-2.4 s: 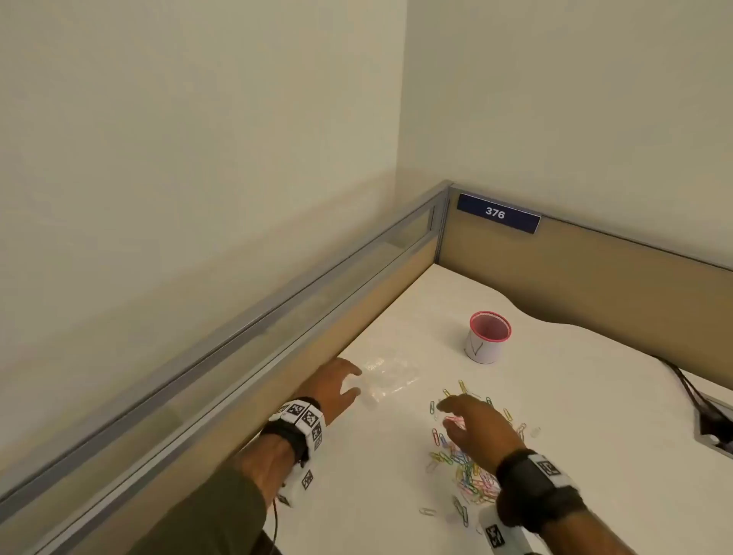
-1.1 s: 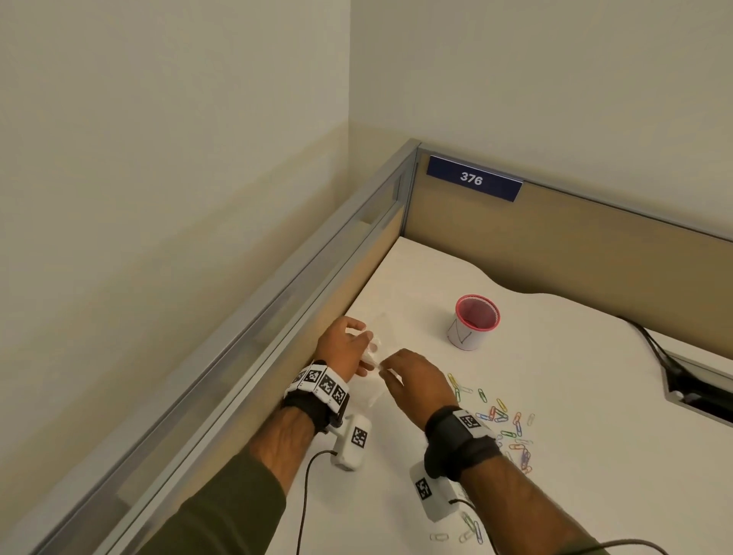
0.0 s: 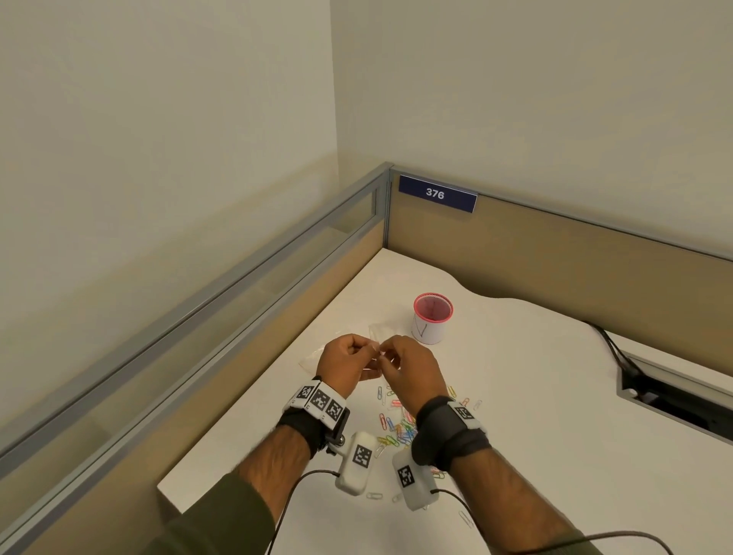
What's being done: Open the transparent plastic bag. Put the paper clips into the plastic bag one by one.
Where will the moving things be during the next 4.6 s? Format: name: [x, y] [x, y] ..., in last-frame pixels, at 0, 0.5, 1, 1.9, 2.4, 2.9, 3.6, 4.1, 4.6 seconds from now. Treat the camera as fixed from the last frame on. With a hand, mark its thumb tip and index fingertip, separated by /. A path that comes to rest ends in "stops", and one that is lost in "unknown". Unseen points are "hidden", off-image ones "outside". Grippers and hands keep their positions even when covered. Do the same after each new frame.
transparent plastic bag: [378, 347] [385, 350] [398, 358] [370, 355] [368, 356] [367, 347] [341, 356] [340, 365] [345, 364]
left hand: [375, 349]/[375, 350] [369, 351]/[366, 341] [382, 367]/[365, 328] [388, 370]/[374, 340] [394, 368]/[381, 350] [383, 368]/[371, 341] [355, 376]/[340, 348] [354, 385]/[339, 356] [359, 384]/[343, 355]
right hand: [379, 352]/[379, 351] [400, 347]/[403, 350] [410, 351]/[401, 343] [381, 332]/[390, 331] [366, 348]/[365, 352] [381, 329]/[380, 330] [461, 424]/[455, 412] [449, 455]/[459, 440] [420, 451]/[420, 420]

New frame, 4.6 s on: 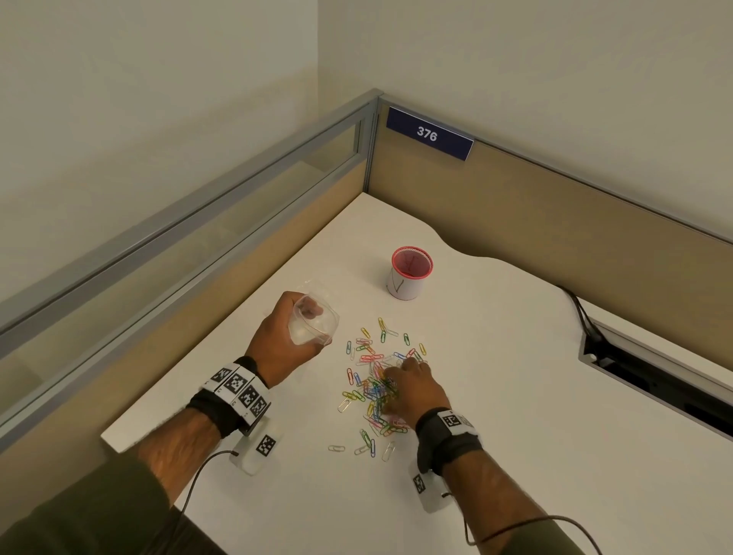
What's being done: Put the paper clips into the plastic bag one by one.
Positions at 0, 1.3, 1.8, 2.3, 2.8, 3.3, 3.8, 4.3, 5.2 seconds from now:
transparent plastic bag: [313, 320] [352, 320] [312, 318] [321, 317] [322, 317] [345, 317] [348, 319] [318, 309] [323, 310]
bunch of colored paper clips: hidden hidden hidden hidden [393, 379] [407, 308] [356, 301] hidden hidden
left hand: [327, 342]/[311, 310] [370, 337]/[358, 302] [327, 338]/[311, 307] [335, 336]/[321, 304] [336, 336]/[323, 303] [358, 337]/[345, 304] [366, 335]/[353, 301] [331, 327]/[318, 295] [336, 325]/[323, 296]
right hand: [386, 407]/[388, 377] [355, 303]/[354, 306] [426, 358]/[422, 341] [392, 419]/[400, 374] [400, 378]/[398, 379] [405, 307]/[404, 304] [359, 295]/[356, 291] [428, 352]/[424, 337] [383, 403]/[383, 376]

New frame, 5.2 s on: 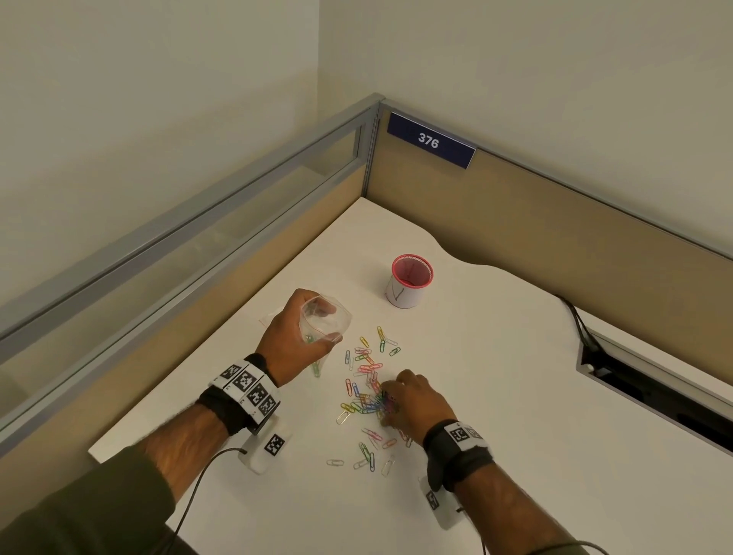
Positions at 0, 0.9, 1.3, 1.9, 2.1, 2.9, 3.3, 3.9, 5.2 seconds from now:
transparent plastic bag: [324, 322] [343, 322] [344, 323] [316, 323] [316, 327] [308, 334] [304, 339] [313, 337] [337, 329]
bunch of colored paper clips: [383, 397] [385, 317] [348, 316] hidden hidden hidden hidden hidden hidden
left hand: [337, 338]/[325, 307] [356, 341]/[344, 307] [363, 336]/[350, 304] [330, 339]/[316, 308] [331, 344]/[317, 312] [323, 353]/[308, 321] [320, 358]/[305, 326] [328, 354]/[314, 321] [351, 347]/[335, 312]
right hand: [383, 415]/[383, 387] [389, 314]/[385, 307] [349, 304]/[345, 299] [427, 405]/[426, 398] [403, 409]/[402, 398] [362, 451]/[344, 449] [381, 430]/[362, 425] [401, 398]/[394, 391] [372, 314]/[370, 310]

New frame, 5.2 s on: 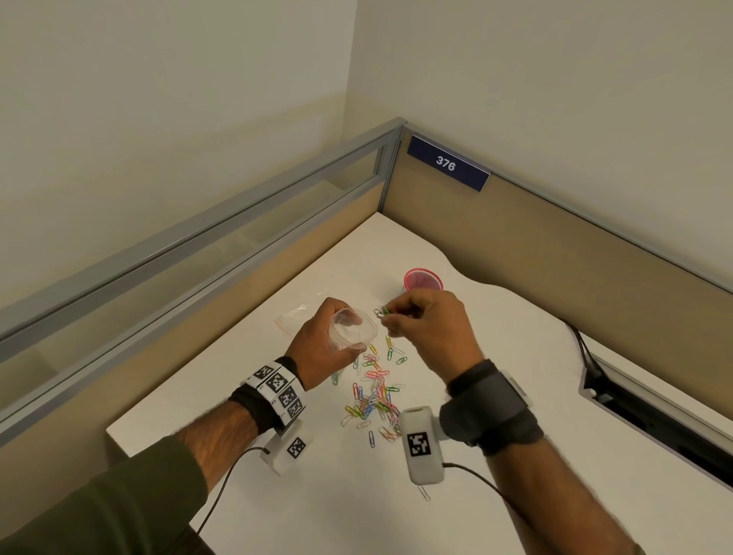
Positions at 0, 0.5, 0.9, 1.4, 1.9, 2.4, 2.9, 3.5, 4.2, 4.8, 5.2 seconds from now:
transparent plastic bag: [352, 331] [341, 329] [311, 310] [317, 308] [327, 314] [333, 317] [348, 320] [352, 323] [359, 325] [344, 315] [339, 318]
bunch of colored paper clips: hidden hidden hidden hidden hidden [371, 391] [402, 331] [357, 312] hidden hidden hidden
left hand: [364, 349]/[351, 315] [349, 343]/[340, 314] [323, 325]/[313, 295] [328, 324]/[320, 294] [337, 330]/[329, 300] [343, 333]/[334, 302] [359, 337]/[349, 306] [368, 335]/[359, 306] [379, 348]/[364, 299] [362, 331]/[349, 306] [356, 333]/[344, 309]
right hand: [387, 316]/[386, 312] [395, 294]/[389, 294] [401, 356]/[398, 342] [394, 352]/[385, 335] [376, 404]/[375, 380] [373, 398]/[375, 392] [408, 334]/[405, 333] [361, 312]/[352, 305] [372, 297]/[373, 300] [421, 393]/[418, 383] [410, 454]/[413, 432]

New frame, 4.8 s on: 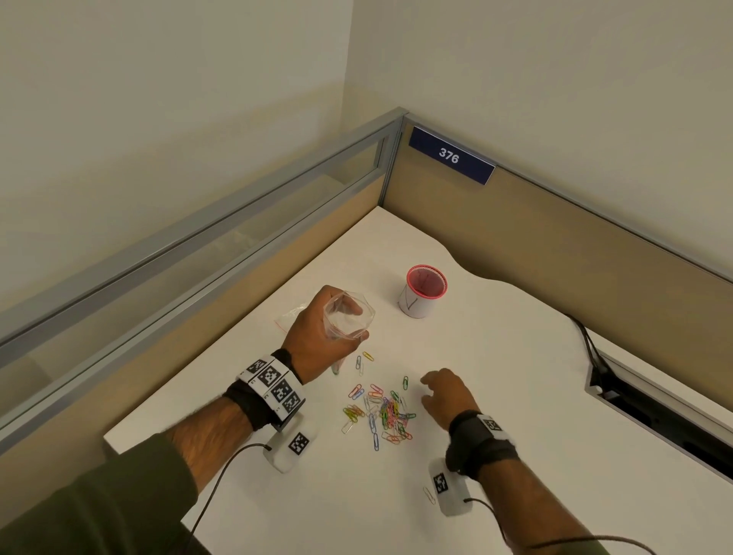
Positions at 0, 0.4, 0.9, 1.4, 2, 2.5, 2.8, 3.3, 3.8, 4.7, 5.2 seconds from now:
transparent plastic bag: [347, 318] [342, 321] [346, 324] [340, 325] [337, 324] [343, 323] [352, 325] [356, 331] [334, 324] [333, 321] [330, 319]
bunch of colored paper clips: hidden hidden hidden hidden [377, 400] [408, 374] [400, 313] [370, 312] hidden hidden hidden
left hand: [365, 335]/[352, 309] [360, 337]/[347, 311] [363, 342]/[349, 314] [358, 343]/[343, 315] [355, 342]/[341, 313] [358, 341]/[347, 314] [367, 342]/[357, 316] [373, 346]/[362, 319] [350, 342]/[340, 316] [349, 337]/[339, 310] [347, 335]/[336, 309]
right hand: [426, 394]/[423, 384] [416, 456]/[418, 434] [402, 435]/[421, 423] [393, 441]/[397, 408] [379, 402]/[379, 395] [410, 373]/[406, 371] [402, 313]/[398, 308] [376, 312]/[369, 311] [417, 359]/[408, 350] [375, 408]/[382, 400] [366, 419]/[365, 397]

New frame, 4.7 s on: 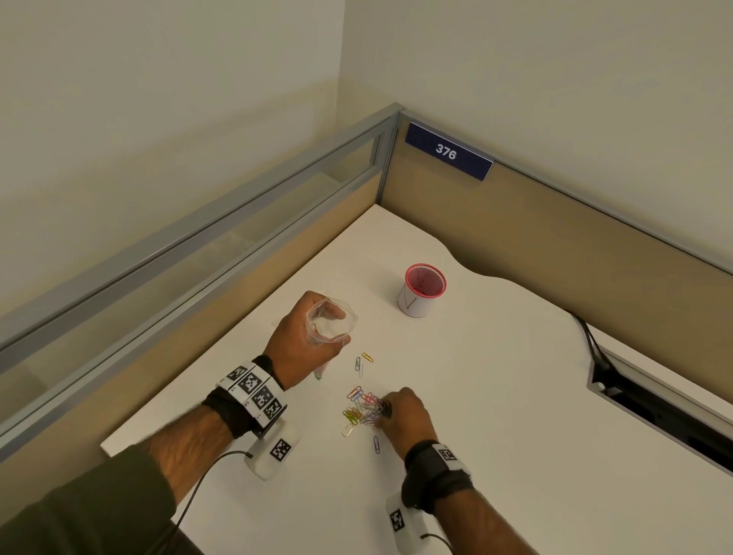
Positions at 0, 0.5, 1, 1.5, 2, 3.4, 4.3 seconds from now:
transparent plastic bag: [330, 324] [327, 322] [334, 321] [346, 329] [344, 330] [316, 319] [322, 321]
bunch of colored paper clips: hidden [368, 406] [391, 400] [381, 322] [357, 318] hidden hidden
left hand: [347, 340]/[336, 313] [344, 338]/[333, 312] [350, 338]/[337, 311] [363, 344]/[351, 316] [363, 344]/[352, 318] [334, 333]/[322, 307] [339, 338]/[327, 312]
right hand: [376, 410]/[382, 402] [366, 422]/[365, 399] [398, 398]/[393, 399] [394, 321]/[388, 316] [367, 311]/[356, 308] [366, 414]/[359, 410] [383, 409]/[381, 408]

